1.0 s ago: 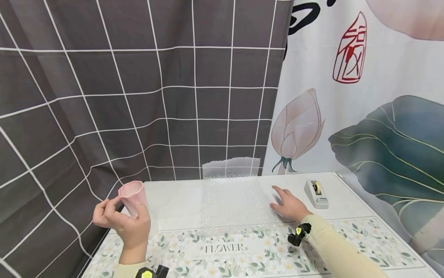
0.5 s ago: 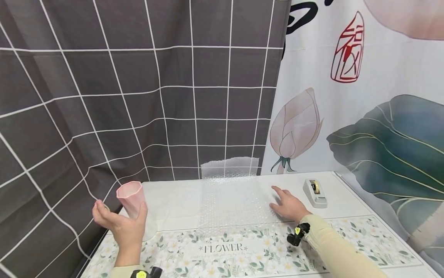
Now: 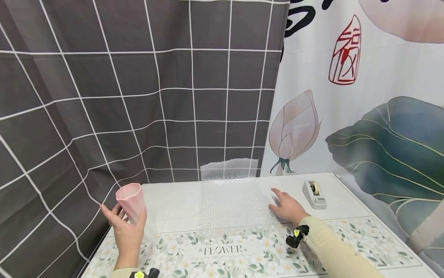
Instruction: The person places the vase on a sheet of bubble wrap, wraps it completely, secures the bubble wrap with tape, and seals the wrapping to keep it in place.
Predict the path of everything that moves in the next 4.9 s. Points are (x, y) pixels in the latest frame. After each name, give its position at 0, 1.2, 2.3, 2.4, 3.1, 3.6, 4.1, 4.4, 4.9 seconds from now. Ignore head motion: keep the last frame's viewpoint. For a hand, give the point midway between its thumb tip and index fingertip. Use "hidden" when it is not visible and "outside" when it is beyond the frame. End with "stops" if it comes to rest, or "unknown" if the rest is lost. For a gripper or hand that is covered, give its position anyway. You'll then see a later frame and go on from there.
pink and white vase: (139, 213) (143, 213) (209, 195) (212, 196) (223, 199) (230, 205) (237, 207) (239, 208) (240, 208)
left hand: (124, 209) (137, 204) (206, 185) (210, 186) (221, 188) (230, 192) (237, 196) (240, 197) (242, 196)
right hand: (275, 199) (272, 193) (255, 188) (252, 189) (237, 200) (244, 188) (244, 185) stops

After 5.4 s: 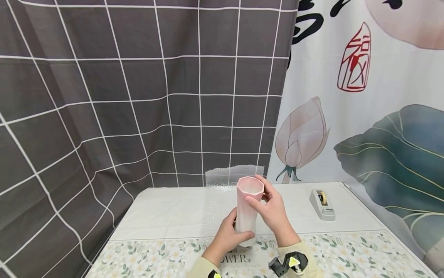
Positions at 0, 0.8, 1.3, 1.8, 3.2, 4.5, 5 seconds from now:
pink and white vase: (248, 212) (246, 203) (242, 203) (242, 204) (244, 217) stops
clear bubble wrap sheet: (231, 205) (231, 205) (231, 205) (231, 205) (231, 205) (231, 205) (246, 199)
left hand: (253, 219) (241, 215) (234, 212) (229, 211) (233, 219) stops
right hand: (255, 188) (266, 184) (269, 187) (268, 195) (269, 214) (280, 227) (279, 231)

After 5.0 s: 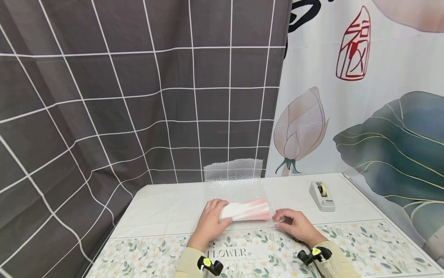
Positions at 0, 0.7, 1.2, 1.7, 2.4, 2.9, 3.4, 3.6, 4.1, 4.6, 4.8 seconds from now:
left hand: (233, 211) (235, 216) (233, 213) (232, 212) (233, 212) (233, 212) (233, 212) (234, 211) (237, 212) (241, 214) (244, 218)
right hand: (278, 225) (279, 221) (279, 219) (272, 209) (252, 212) (252, 213) (251, 215) stops

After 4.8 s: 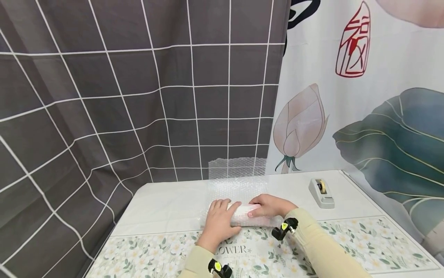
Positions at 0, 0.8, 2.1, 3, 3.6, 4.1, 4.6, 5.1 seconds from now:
pink and white vase: (246, 215) (245, 216) (241, 218) (240, 219) stops
left hand: (244, 216) (237, 214) (236, 222) (241, 215) (242, 214) (242, 217) (237, 224) (236, 221)
right hand: (251, 214) (251, 208) (247, 221) (247, 223) (250, 227) stops

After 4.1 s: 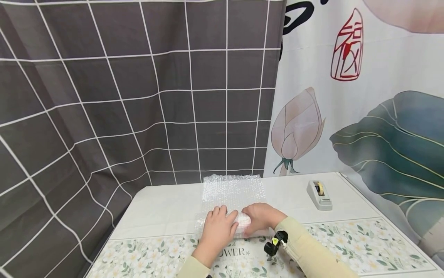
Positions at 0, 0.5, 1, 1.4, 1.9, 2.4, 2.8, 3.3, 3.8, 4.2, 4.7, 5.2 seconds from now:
left hand: (240, 219) (235, 226) (235, 223) (234, 223) (242, 221) (241, 216) (238, 215) (234, 214) (219, 214) (216, 214) (213, 213) (234, 225)
right hand: (249, 231) (249, 231) (247, 228) (245, 221) (247, 225) (249, 226) (249, 227) (249, 227) stops

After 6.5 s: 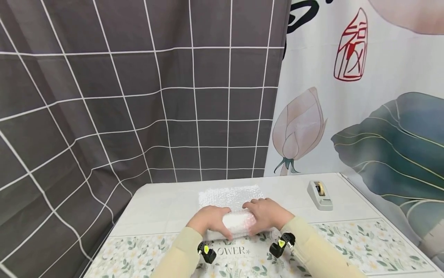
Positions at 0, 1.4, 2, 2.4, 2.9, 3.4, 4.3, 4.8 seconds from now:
clear bubble wrap sheet: (233, 210) (233, 210) (235, 212) (237, 214) (237, 215) (235, 216) (236, 220) (237, 220)
left hand: (234, 230) (233, 213) (234, 214) (237, 223) stops

